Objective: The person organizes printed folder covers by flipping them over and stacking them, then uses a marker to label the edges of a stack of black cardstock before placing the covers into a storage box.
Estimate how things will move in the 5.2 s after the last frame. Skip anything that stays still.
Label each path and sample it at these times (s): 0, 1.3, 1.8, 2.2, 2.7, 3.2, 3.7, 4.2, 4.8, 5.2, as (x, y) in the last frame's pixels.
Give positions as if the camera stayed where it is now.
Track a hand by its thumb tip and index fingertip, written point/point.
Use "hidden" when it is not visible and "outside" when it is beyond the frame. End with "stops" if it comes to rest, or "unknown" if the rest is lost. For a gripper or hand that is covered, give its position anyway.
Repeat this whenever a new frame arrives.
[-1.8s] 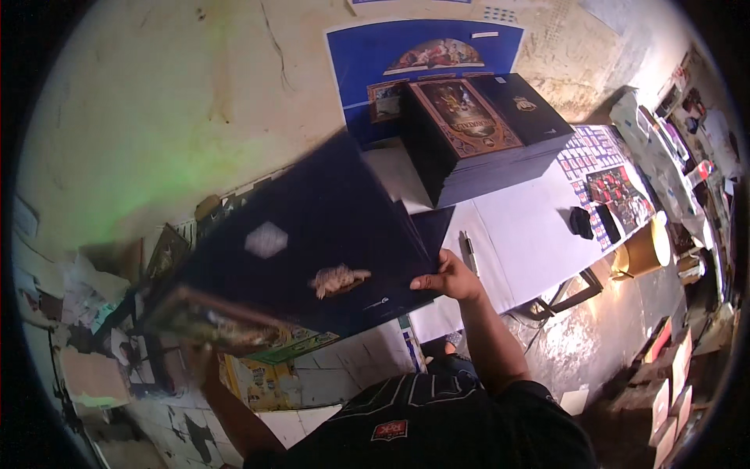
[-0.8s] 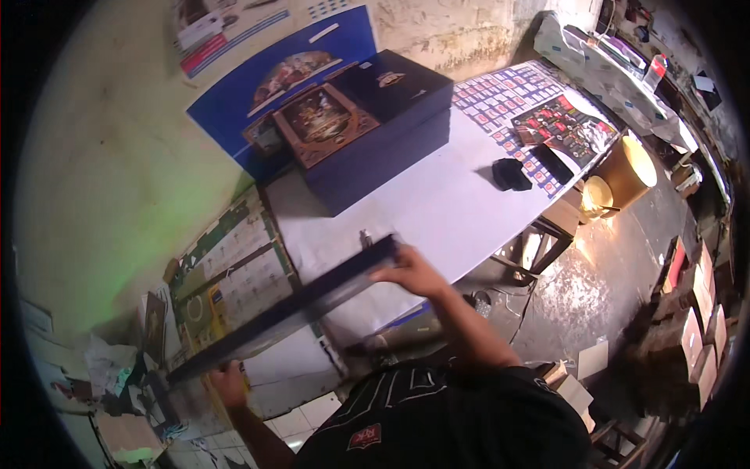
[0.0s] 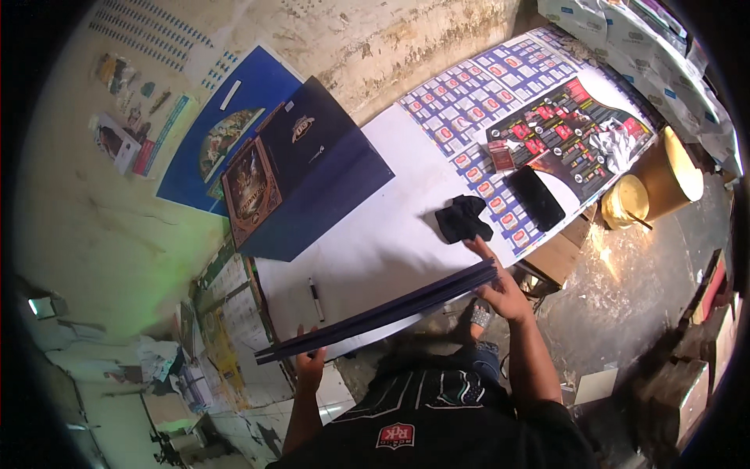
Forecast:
bunch of navy printed covers: (381, 314) (277, 168) (276, 164) (264, 168) (264, 168) (251, 174) (241, 167) (238, 165) (211, 173) (203, 168)
left hand: (322, 348)/(305, 328) (259, 253)/(248, 248) (258, 245)/(250, 237) (252, 267)/(240, 257) (250, 302)/(250, 296) (257, 295)/(255, 289) (250, 274)/(247, 263) (252, 248)/(239, 235) (196, 210)/(187, 206) (180, 203)/(174, 202)
right hand: (473, 290)/(476, 239) (392, 130)/(371, 90) (370, 133)/(363, 113) (316, 172)/(290, 138) (277, 204)/(261, 197) (270, 209)/(259, 210) (249, 194)/(238, 188) (244, 185)/(233, 184) (215, 189)/(217, 170) (204, 169)/(210, 153)

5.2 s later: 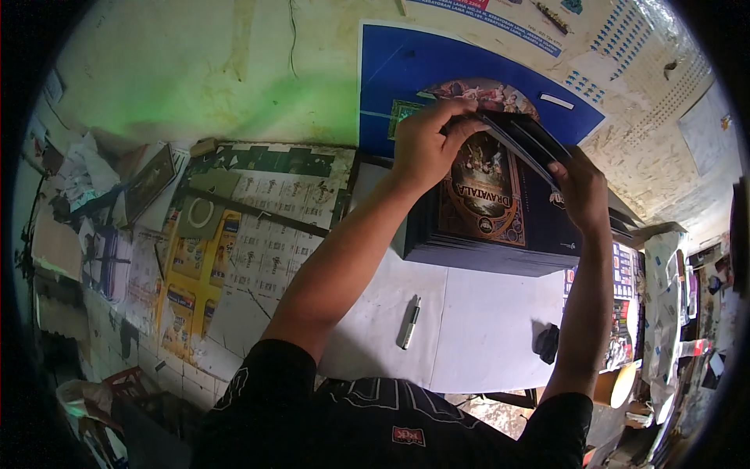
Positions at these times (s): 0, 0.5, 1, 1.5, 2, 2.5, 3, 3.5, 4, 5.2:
bunch of navy printed covers: (547, 152) (533, 174) (523, 198) (518, 191) (523, 196) (522, 187) (532, 173) (523, 179) (523, 190) (523, 190)
single navy printed cover: hidden hidden hidden hidden hidden hidden (490, 215) (491, 238) (328, 458) (465, 406)
whiteboard marker: (410, 322) (410, 322) (410, 322) (410, 322) (410, 322) (410, 322) (410, 322) (410, 322) hidden (567, 433)
left hand: (480, 122)/(473, 108) (438, 184)/(447, 151) (431, 247)/(419, 205) (405, 240)/(385, 199) (373, 249)/(367, 238) (414, 216)/(411, 204) (440, 234)/(440, 214) (446, 249)/(442, 231) unknown
right hand: (552, 160)/(556, 148) (530, 203)/(532, 188) (573, 268)/(593, 230) (569, 255)/(594, 217) (487, 236)/(488, 212) (489, 235)/(490, 218) (523, 201)/(523, 193) (520, 232)/(525, 214) (364, 447)/(358, 418) (543, 432)/(549, 411)

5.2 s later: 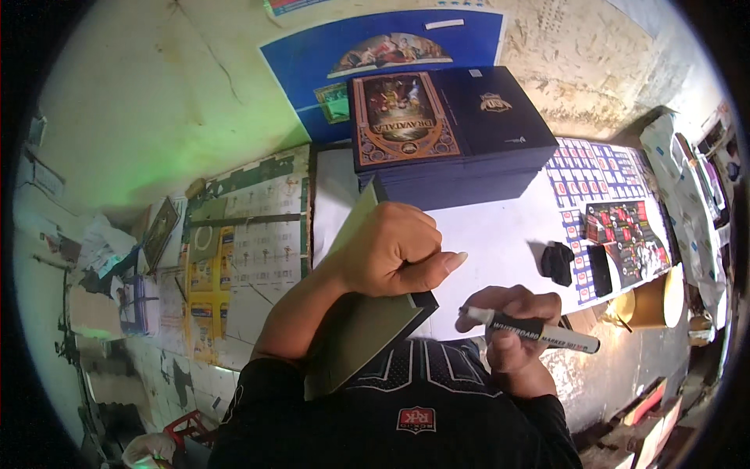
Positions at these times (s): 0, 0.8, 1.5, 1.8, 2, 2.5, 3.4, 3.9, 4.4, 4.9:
single navy printed cover: (363, 299) (387, 301) (390, 300) (392, 300) (391, 298) (392, 298) (392, 298) (402, 293) (404, 285) (401, 281)
whiteboard marker: (531, 331) (539, 346) (501, 389) (530, 379) (544, 382) (535, 370) (546, 375) (555, 374) (569, 368) (555, 358)
left hand: (453, 253)/(399, 256) (466, 265)/(423, 263) (480, 274)/(423, 270) (477, 278)/(419, 269) (477, 270)/(421, 268) unknown
right hand: (495, 334)/(503, 307) (494, 360)/(521, 319) (452, 339)/(446, 321) (473, 374)/(478, 346) (492, 390)/(533, 356) (472, 376)/(512, 340) (479, 372)/(520, 348) (500, 363)/(529, 352) (514, 348)/(546, 341) (497, 342)/(530, 334)

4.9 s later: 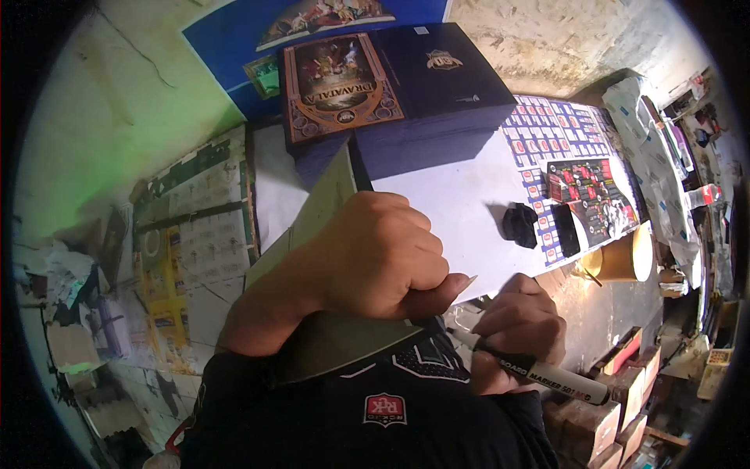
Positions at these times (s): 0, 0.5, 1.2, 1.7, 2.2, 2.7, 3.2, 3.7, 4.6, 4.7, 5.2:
bunch of navy printed covers: (395, 80) (395, 80) (395, 80) (395, 80) hidden hidden hidden hidden (323, 99) stops
single navy printed cover: (340, 281) (332, 292) (283, 308) (317, 239) (347, 73) (390, 71) (390, 69) (393, 67) (340, 77) stops
whiteboard marker: (530, 367) (522, 364) (475, 304) (381, 303) (584, 211) (447, 120) (456, 119) (458, 109) (338, 124) stops
left hand: (451, 274)/(395, 277) (431, 266)/(371, 272) (361, 123)/(315, 170) outside/(278, 19) (100, 107)/(160, 109) (231, 225)/(246, 244) (251, 222)/(267, 239) (249, 222)/(265, 236) (264, 217)/(277, 235) (265, 216)/(278, 233) (296, 179)/(300, 187)
right hand: (460, 343)/(498, 335) (456, 356)/(487, 345) (427, 303)/(438, 255) (337, 315)/(360, 260) (573, 156)/(573, 135) (442, 116)/(425, 98) (447, 117)/(429, 95) (451, 106)/(434, 88) (332, 139)/(309, 109) stops

